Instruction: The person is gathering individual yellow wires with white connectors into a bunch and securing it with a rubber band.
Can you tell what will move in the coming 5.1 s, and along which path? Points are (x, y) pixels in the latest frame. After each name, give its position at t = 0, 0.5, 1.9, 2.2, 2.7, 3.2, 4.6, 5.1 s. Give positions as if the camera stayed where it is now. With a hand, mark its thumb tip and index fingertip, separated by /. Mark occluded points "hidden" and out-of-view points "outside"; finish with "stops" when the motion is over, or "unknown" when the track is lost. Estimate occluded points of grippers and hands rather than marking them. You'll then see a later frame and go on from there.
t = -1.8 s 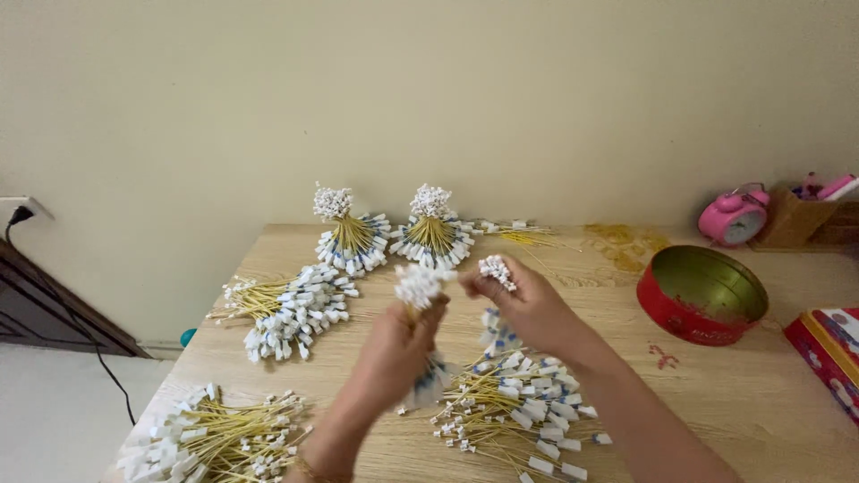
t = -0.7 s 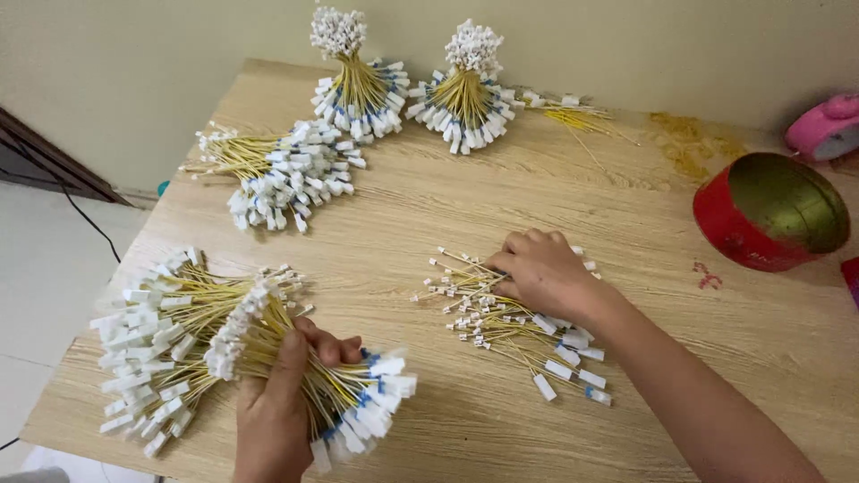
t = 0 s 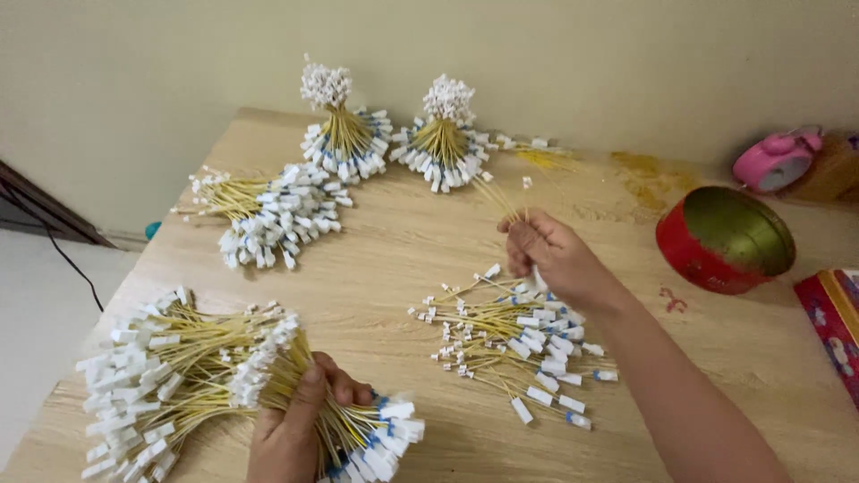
bunch of yellow wires with white connectors: (319, 400) (331, 418) (326, 423) (323, 421) (325, 428) (337, 421) hidden hidden
left hand: (310, 368)/(331, 370) (324, 386)/(339, 384) (321, 392)/(342, 398) (319, 391)/(341, 396) (320, 402)/(339, 401) (331, 394)/(351, 393) unknown
right hand: (515, 227)/(502, 234) (525, 209)/(518, 207) (457, 282)/(457, 244) (463, 273)/(467, 260) (455, 264)/(461, 245) (479, 308)/(511, 298) (556, 190)/(552, 186) (526, 185)/(522, 196)

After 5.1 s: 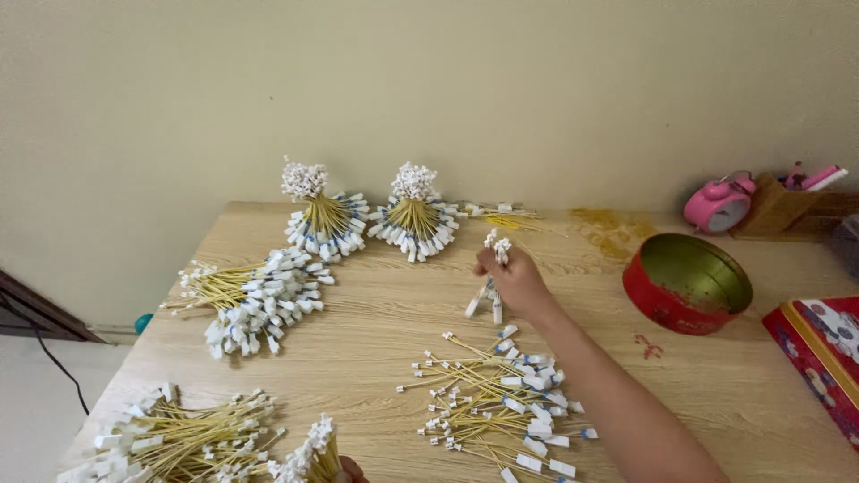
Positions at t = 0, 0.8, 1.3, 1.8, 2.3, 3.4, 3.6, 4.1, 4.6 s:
bunch of yellow wires with white connectors: hidden (423, 371) (413, 402) (329, 464) outside outside (314, 482) (314, 479) hidden
right hand: (486, 248)/(484, 258) (413, 343)/(398, 311) (440, 301)/(428, 239) (469, 340)/(463, 315) (488, 383)/(487, 363) (518, 255)/(502, 272) (531, 234)/(520, 244) (515, 246)/(505, 257) (507, 242)/(493, 256)

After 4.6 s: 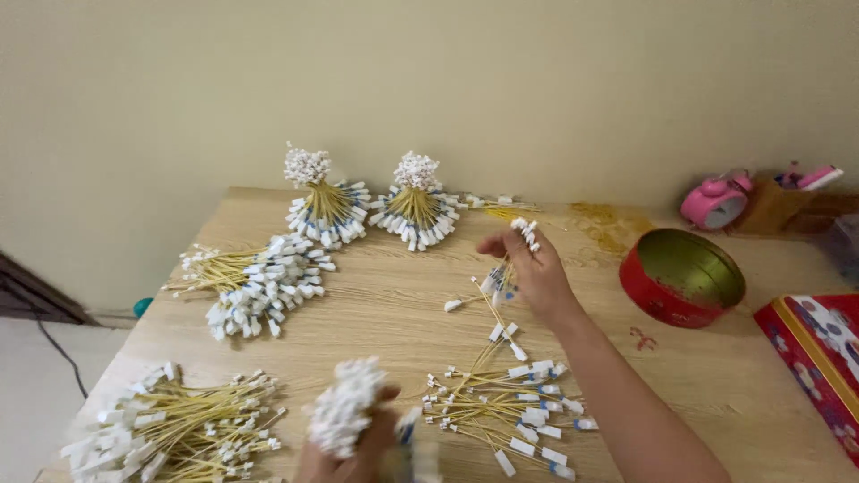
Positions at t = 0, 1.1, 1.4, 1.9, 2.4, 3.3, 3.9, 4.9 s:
bunch of yellow wires with white connectors: hidden (268, 451) (282, 462) outside outside (323, 474) (323, 477) (358, 369)
right hand: (510, 231)/(496, 245) (481, 310)/(503, 306) (502, 277)/(521, 283) (488, 269)/(499, 269) (490, 406)/(486, 370) (528, 278)/(516, 281) (514, 270)/(504, 270) (472, 299)/(461, 296)

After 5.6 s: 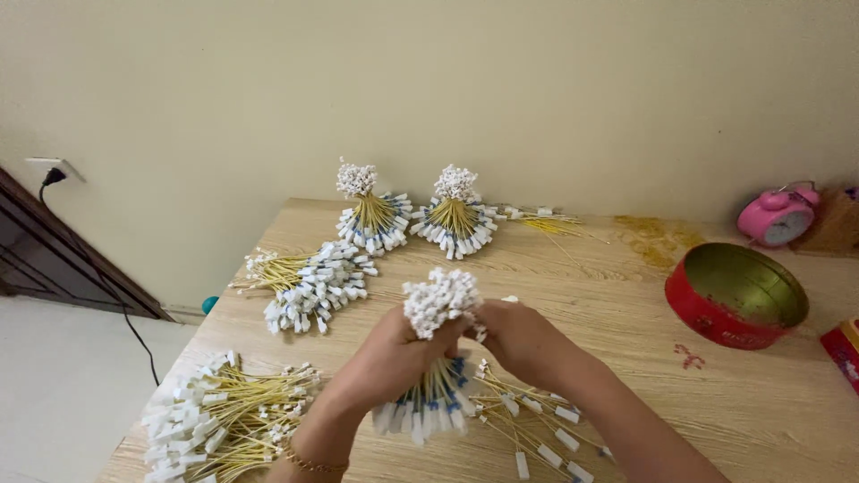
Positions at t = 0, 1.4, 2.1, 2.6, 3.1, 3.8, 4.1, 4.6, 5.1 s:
bunch of yellow wires with white connectors: (432, 349) (440, 371) (361, 397) (312, 457) (342, 474) (359, 456) stops
small handful of yellow wires with white connectors: (526, 419) (526, 419) (526, 419) (526, 419) (507, 388) (548, 315) (558, 303) (555, 315) (550, 324)
left hand: (459, 327)/(463, 329) (457, 358)/(461, 318) (373, 363)/(386, 360) (307, 423)/(321, 421) (348, 434)/(358, 431) (359, 441)/(369, 439) stops
right hand: (473, 334)/(470, 333) (449, 321)/(441, 277) (440, 279)/(426, 266) (473, 312)/(484, 317) (496, 374)/(509, 377) (571, 290)/(532, 290) (551, 281)/(543, 300) (549, 290)/(542, 292) (539, 297)/(534, 294)

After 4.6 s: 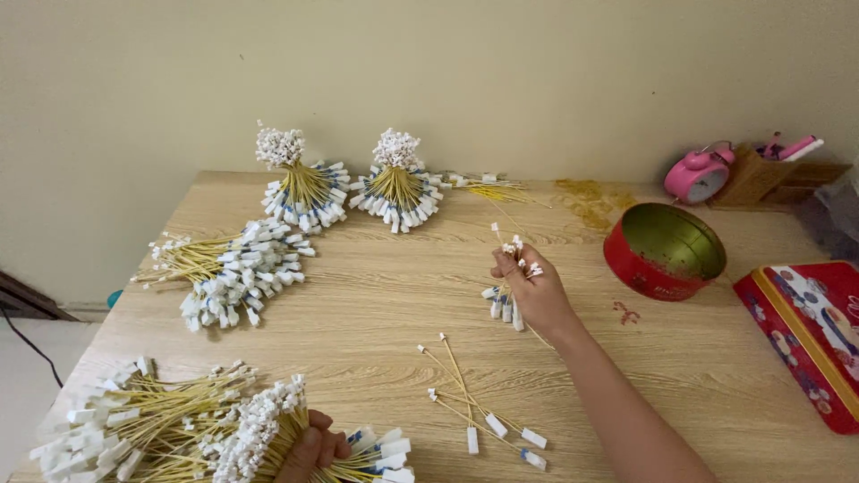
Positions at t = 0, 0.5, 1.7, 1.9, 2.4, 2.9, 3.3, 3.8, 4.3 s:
bunch of yellow wires with white connectors: (309, 443) (312, 443) (315, 481) (314, 479) (316, 464) (322, 450) (326, 451) (430, 328) (449, 320)
small handful of yellow wires with white connectors: (510, 282) (505, 291) (503, 365) (499, 383) (500, 318) (498, 317) (497, 316) (480, 323) (501, 290)
left hand: (310, 427)/(322, 426) (311, 428)/(323, 425) (318, 440)/(334, 437) (321, 441)/(335, 439) (324, 445)/(330, 434) (326, 436)/(340, 431) (331, 427)/(342, 421) (456, 312)/(457, 301) (469, 310)/(469, 292)
right hand: (503, 256)/(495, 259) (493, 265)/(488, 262) (455, 372)/(478, 350) (452, 404)/(471, 376) (489, 298)/(482, 298) (491, 296)/(482, 297) (485, 296)/(475, 294) (477, 327)/(460, 317) (478, 273)/(462, 252)

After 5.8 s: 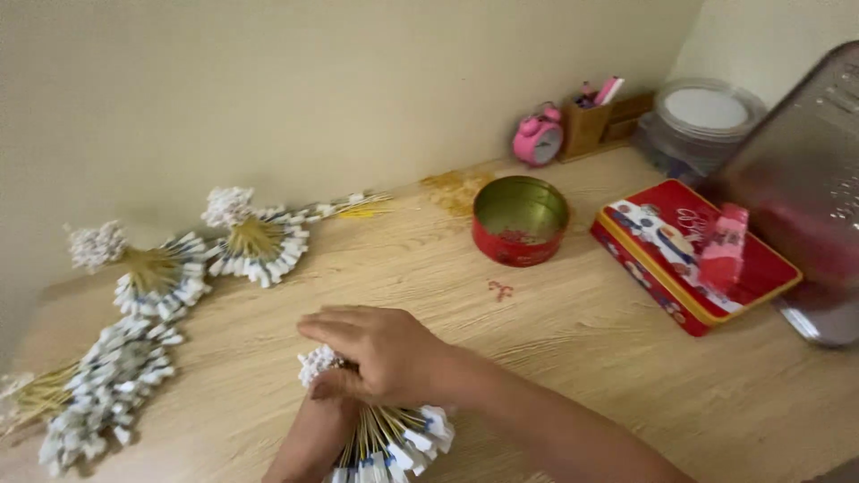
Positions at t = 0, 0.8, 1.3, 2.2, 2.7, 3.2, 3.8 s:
bunch of yellow wires with white connectors: (369, 409) (288, 446) (289, 433) (292, 397) (292, 391) (294, 380) (304, 389)
yellow rubber band: hidden (440, 228) (380, 253) (351, 361) (330, 348) (276, 375) (368, 349)
left hand: (374, 365)/(381, 360) (300, 433)/(306, 429) unknown
right hand: (319, 366)/(306, 313) (437, 230)/(442, 224) (379, 250)/(387, 257) (365, 349)/(374, 359) (308, 322)/(286, 300) (359, 406)/(331, 419) (343, 309)/(304, 299)

